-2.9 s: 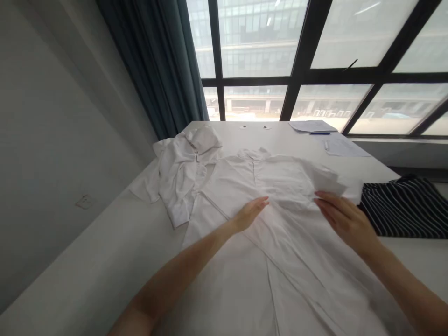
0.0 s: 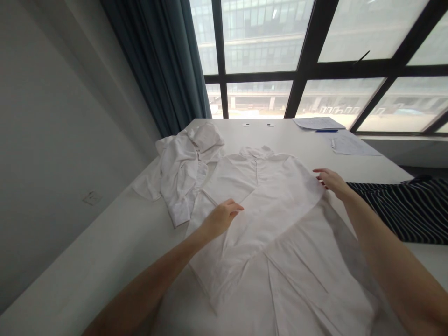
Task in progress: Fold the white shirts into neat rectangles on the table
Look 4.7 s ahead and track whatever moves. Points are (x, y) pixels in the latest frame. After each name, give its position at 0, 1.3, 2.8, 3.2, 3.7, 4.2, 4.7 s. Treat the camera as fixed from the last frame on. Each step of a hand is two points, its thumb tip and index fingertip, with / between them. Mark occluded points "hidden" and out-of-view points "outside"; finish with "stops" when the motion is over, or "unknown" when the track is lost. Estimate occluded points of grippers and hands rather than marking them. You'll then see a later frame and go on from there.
left hand: (237, 213)/(244, 211) (213, 180)/(211, 175) (214, 235)/(212, 241) (204, 242)/(214, 235) (203, 253)/(214, 236) (212, 241)/(216, 228) (209, 242)/(221, 232)
right hand: (318, 175)/(312, 173) (329, 190)/(321, 180) (256, 260)/(250, 258) (254, 277)/(241, 273) (256, 284)/(241, 278) (253, 280)/(243, 279) (253, 280)/(239, 275)

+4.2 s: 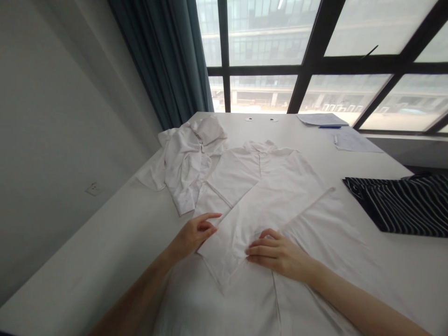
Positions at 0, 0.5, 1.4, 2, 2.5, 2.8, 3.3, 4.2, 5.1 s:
left hand: (217, 227)/(220, 216) (213, 229)/(225, 221) (221, 235)/(233, 227) (240, 269)/(252, 246) (249, 242)/(262, 227) (249, 246)/(263, 229) (247, 255)/(263, 238) (239, 278)/(259, 254) (217, 266)/(234, 263)
right hand: (256, 263)/(247, 262) (256, 263)/(243, 259) (269, 237)/(256, 236) (280, 210)/(274, 195) (278, 187)/(271, 178) (287, 173)/(285, 165) (288, 162)/(291, 156) (278, 196)/(273, 183) (304, 238)/(297, 218)

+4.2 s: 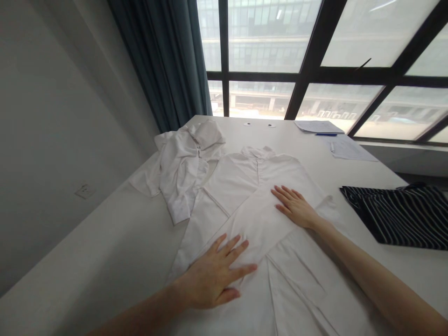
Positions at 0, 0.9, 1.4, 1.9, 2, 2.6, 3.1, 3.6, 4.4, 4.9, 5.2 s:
left hand: (236, 295)/(256, 268) (212, 282)/(230, 278) (219, 294)/(236, 284) (225, 295)/(237, 286) (227, 269)/(240, 263) (236, 247)/(245, 232) (245, 171)/(247, 165) (244, 164)/(244, 157) (244, 156)/(247, 155) (242, 161)/(248, 159) (250, 168)/(253, 161)
right hand: (276, 205)/(271, 190) (303, 250)/(295, 228) (342, 272)/(350, 281) (343, 269)/(341, 263) (333, 266)/(325, 249) (315, 261)/(303, 246) (278, 164)/(275, 160) (272, 154)/(273, 150) (277, 158)/(274, 157) (278, 164)/(271, 162) (269, 166)/(265, 162)

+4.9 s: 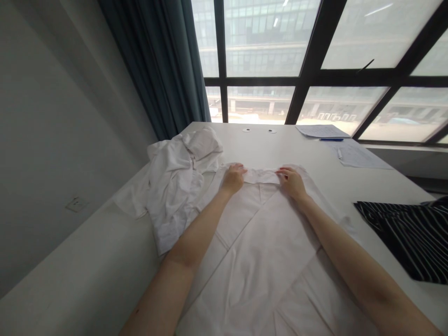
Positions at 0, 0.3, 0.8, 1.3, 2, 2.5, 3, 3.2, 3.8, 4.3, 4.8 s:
left hand: (241, 174)/(248, 171) (250, 181)/(253, 172) (251, 181)/(248, 169) (245, 175)/(242, 165) (236, 163)/(237, 165) (245, 168)/(250, 166) (244, 168)/(241, 166) (244, 169)/(245, 167) (242, 170)/(246, 162) (256, 178)/(256, 169) (248, 175)/(247, 167)
right hand: (281, 176)/(273, 173) (271, 179)/(267, 174) (276, 179)/(270, 173) (276, 175)/(277, 168) (287, 166)/(285, 167) (280, 167)/(283, 162) (278, 171)/(280, 160) (277, 171)/(280, 162) (277, 170)/(272, 169) (267, 176)/(267, 167) (276, 173)/(277, 166)

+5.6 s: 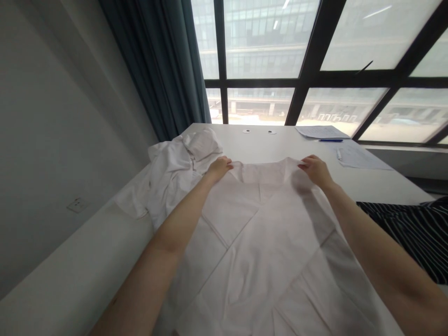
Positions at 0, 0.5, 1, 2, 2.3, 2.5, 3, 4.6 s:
white long-sleeved shirt with stand collar: (266, 257) (283, 303) outside (286, 310) (289, 322) (289, 321) (289, 320) (289, 316)
left hand: (232, 167)/(232, 167) (216, 197)/(216, 198) outside (232, 330)/(240, 292) (227, 315)/(238, 306) outside outside (189, 266)/(194, 255)
right hand: (299, 166)/(298, 165) (385, 228)/(369, 218) outside outside/(321, 301) outside/(334, 324) outside outside (395, 307)/(394, 286)

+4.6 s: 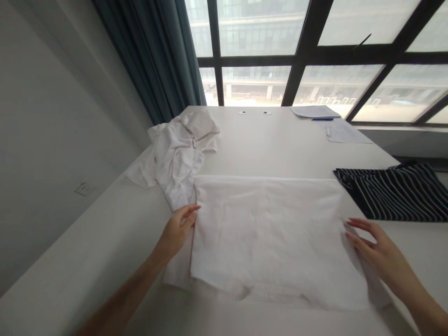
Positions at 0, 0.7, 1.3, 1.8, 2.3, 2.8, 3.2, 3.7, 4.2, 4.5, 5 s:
white long-sleeved shirt with stand collar: (273, 239) (273, 239) (273, 240) (272, 240) (271, 239) (272, 238) (272, 239) (271, 237) (270, 238) (270, 238) (266, 210)
left hand: (198, 211)/(201, 208) (203, 213)/(203, 195) (199, 177)/(203, 177) (202, 176)/(201, 178) (200, 178)/(202, 177) (248, 207)/(251, 190) (233, 215)/(236, 196) (246, 296)/(257, 270) (247, 307)/(255, 281) (244, 310)/(257, 286) (239, 244)/(245, 246)
right hand: (346, 229)/(351, 220) (340, 223)/(349, 213) (334, 185)/(338, 180) (330, 178)/(332, 173) (328, 179)/(327, 174) (273, 207)/(267, 191) (299, 206)/(295, 190) (297, 296)/(282, 284) (304, 304)/(295, 298) (303, 305)/(291, 296) (292, 250)/(282, 249)

